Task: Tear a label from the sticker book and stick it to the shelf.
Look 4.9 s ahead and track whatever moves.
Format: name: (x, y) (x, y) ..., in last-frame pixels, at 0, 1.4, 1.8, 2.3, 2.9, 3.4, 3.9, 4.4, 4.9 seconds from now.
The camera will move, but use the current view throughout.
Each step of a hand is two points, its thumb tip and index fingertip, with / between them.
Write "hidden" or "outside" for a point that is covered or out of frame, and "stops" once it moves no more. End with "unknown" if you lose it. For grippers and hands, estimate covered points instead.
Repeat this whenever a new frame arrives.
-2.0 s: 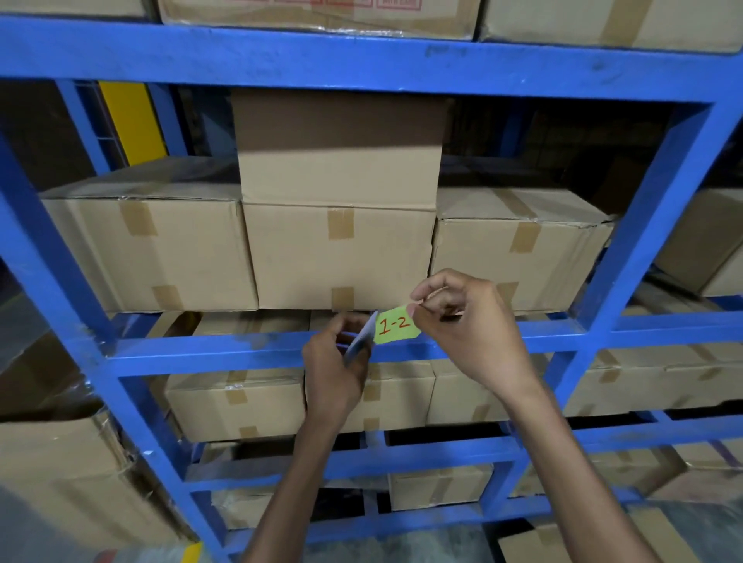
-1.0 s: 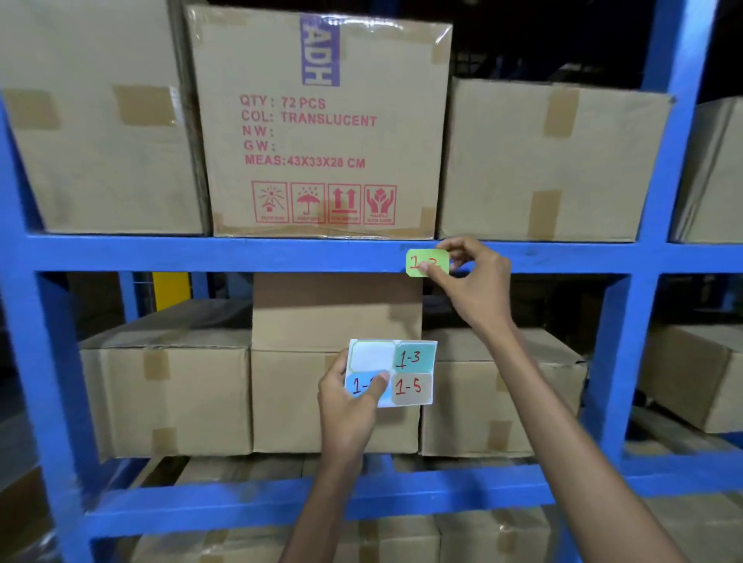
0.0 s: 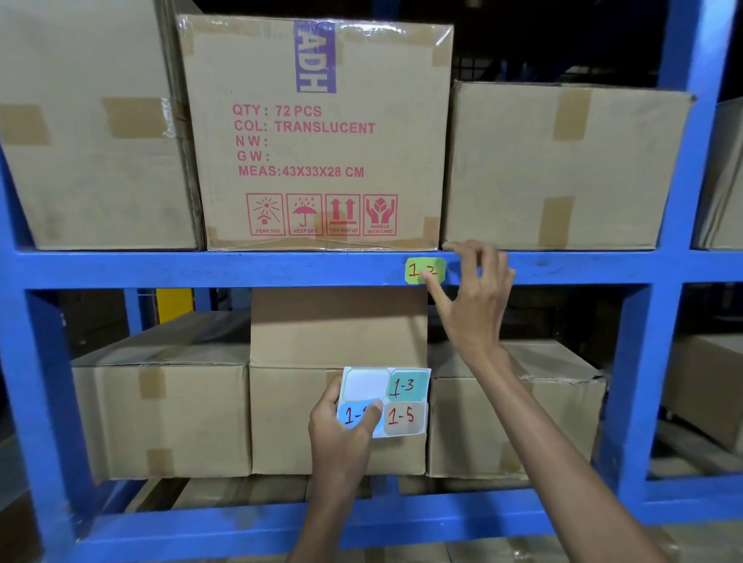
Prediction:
white sticker backing sheet: (384, 402) (357, 386) (366, 418) (380, 437) (359, 445) (334, 514) (327, 513) (314, 509) (324, 522)
blue 1-4 label: (360, 417) (351, 422) (346, 439) (371, 464) (376, 509) (431, 546) (430, 534) stops
teal 1-3 label: (407, 385) (378, 354) (388, 394) (401, 410) (370, 420) (347, 483) (340, 482) (328, 477) (338, 489)
tan 1-5 label: (405, 418) (394, 378) (392, 399) (390, 422) (387, 446) (362, 513) (356, 509) (344, 505) (353, 521)
left hand: (377, 403)/(370, 380) (337, 384)/(341, 376) (349, 397)/(351, 389) (373, 429)/(368, 426) (342, 442)/(345, 426) (319, 510)/(317, 494) (315, 507)/(313, 489) (303, 504)/(296, 487) (309, 515)/(305, 498)
right hand: (431, 268)/(456, 247) (362, 410)/(367, 389) (373, 421)/(372, 424) (391, 448)/(388, 433) (404, 494)/(395, 492) (429, 540)/(443, 536) (427, 530)/(441, 532) (425, 530)/(449, 527) (452, 548)/(457, 522)

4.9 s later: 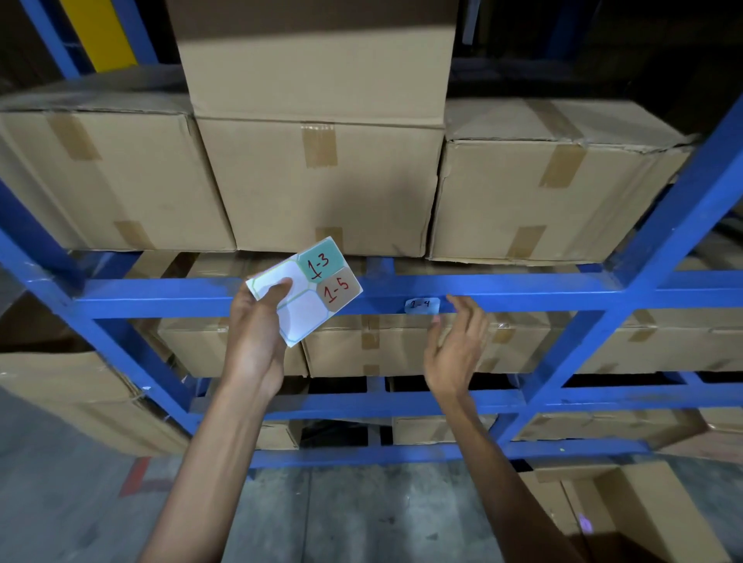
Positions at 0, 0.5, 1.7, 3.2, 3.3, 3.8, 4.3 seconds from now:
white sticker backing sheet: (305, 290) (310, 303) (576, 366) outside outside outside (728, 332)
teal 1-3 label: (320, 261) (328, 275) (624, 350) outside outside outside outside
tan 1-5 label: (338, 290) (342, 304) (617, 399) outside outside outside outside
left hand: (287, 283)/(285, 268) (292, 294)/(292, 286) (585, 393)/(572, 333) outside outside outside (732, 346)/(729, 312)
right hand: (443, 318)/(452, 298) (396, 365)/(418, 309) (652, 355)/(676, 320) outside outside outside outside

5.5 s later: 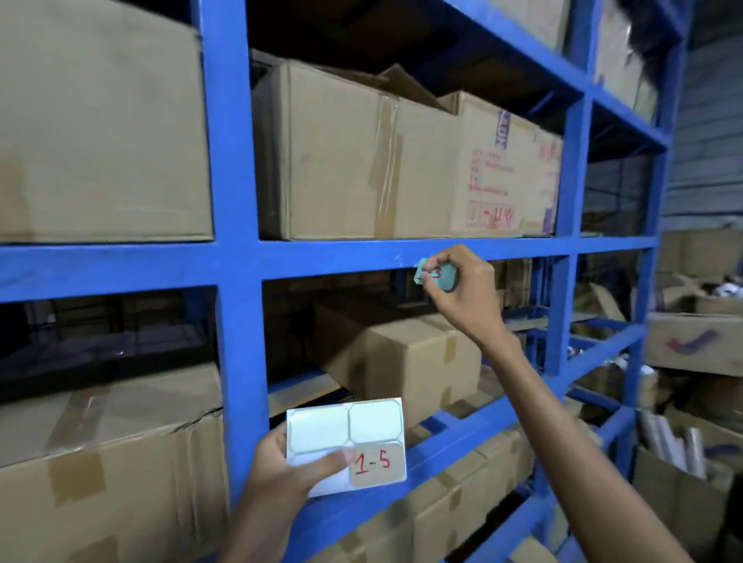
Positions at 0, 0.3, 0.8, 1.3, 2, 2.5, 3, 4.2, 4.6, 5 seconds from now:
white sticker backing sheet: (347, 446) (379, 405) (364, 408) (357, 412) (327, 431) (310, 436) (309, 417) (308, 412) (341, 435) (360, 458)
teal 1-3 label: (435, 274) (420, 253) (403, 256) stops
tan 1-5 label: (377, 463) (410, 422) (396, 422) (388, 426) (360, 443) (342, 446) (340, 427) (354, 441) (424, 447) (428, 472)
left hand: (358, 471)/(341, 427) (382, 424)/(377, 388) (370, 424)/(360, 387) (361, 430)/(345, 393) (338, 456)/(320, 413) (332, 473)/(305, 420) (320, 429)/(305, 398) (311, 415)/(301, 390) (347, 436)/(333, 419) (368, 455)/(351, 441)
right hand: (427, 273)/(434, 269) (415, 256)/(416, 240) (399, 261)/(401, 242) (398, 261)/(404, 242) (386, 293)/(397, 261) (380, 309)/(400, 253) (389, 300)/(409, 250) (376, 431)/(379, 433) (435, 442)/(442, 440) (422, 478)/(437, 463)

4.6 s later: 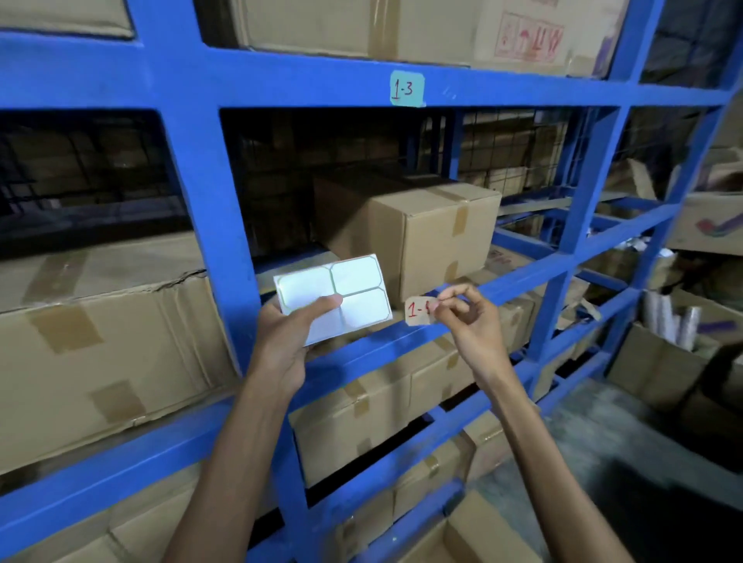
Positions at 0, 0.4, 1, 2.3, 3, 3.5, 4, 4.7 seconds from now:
white sticker backing sheet: (333, 298) (356, 322) (353, 323) (341, 338) (306, 358) (306, 387) outside hidden
tan 1-5 label: (421, 310) (427, 338) (422, 342) (422, 339) (412, 344) (403, 349) (403, 349) hidden
left hand: (340, 298)/(324, 283) (364, 319)/(347, 307) (360, 323)/(349, 306) (347, 338)/(333, 322) (312, 357)/(296, 340) (310, 392)/(299, 371) outside unknown
right hand: (434, 307)/(441, 305) (421, 344)/(437, 331) (421, 346)/(432, 338) (420, 377)/(430, 332) (395, 374)/(426, 333) (366, 372)/(354, 375) outside unknown

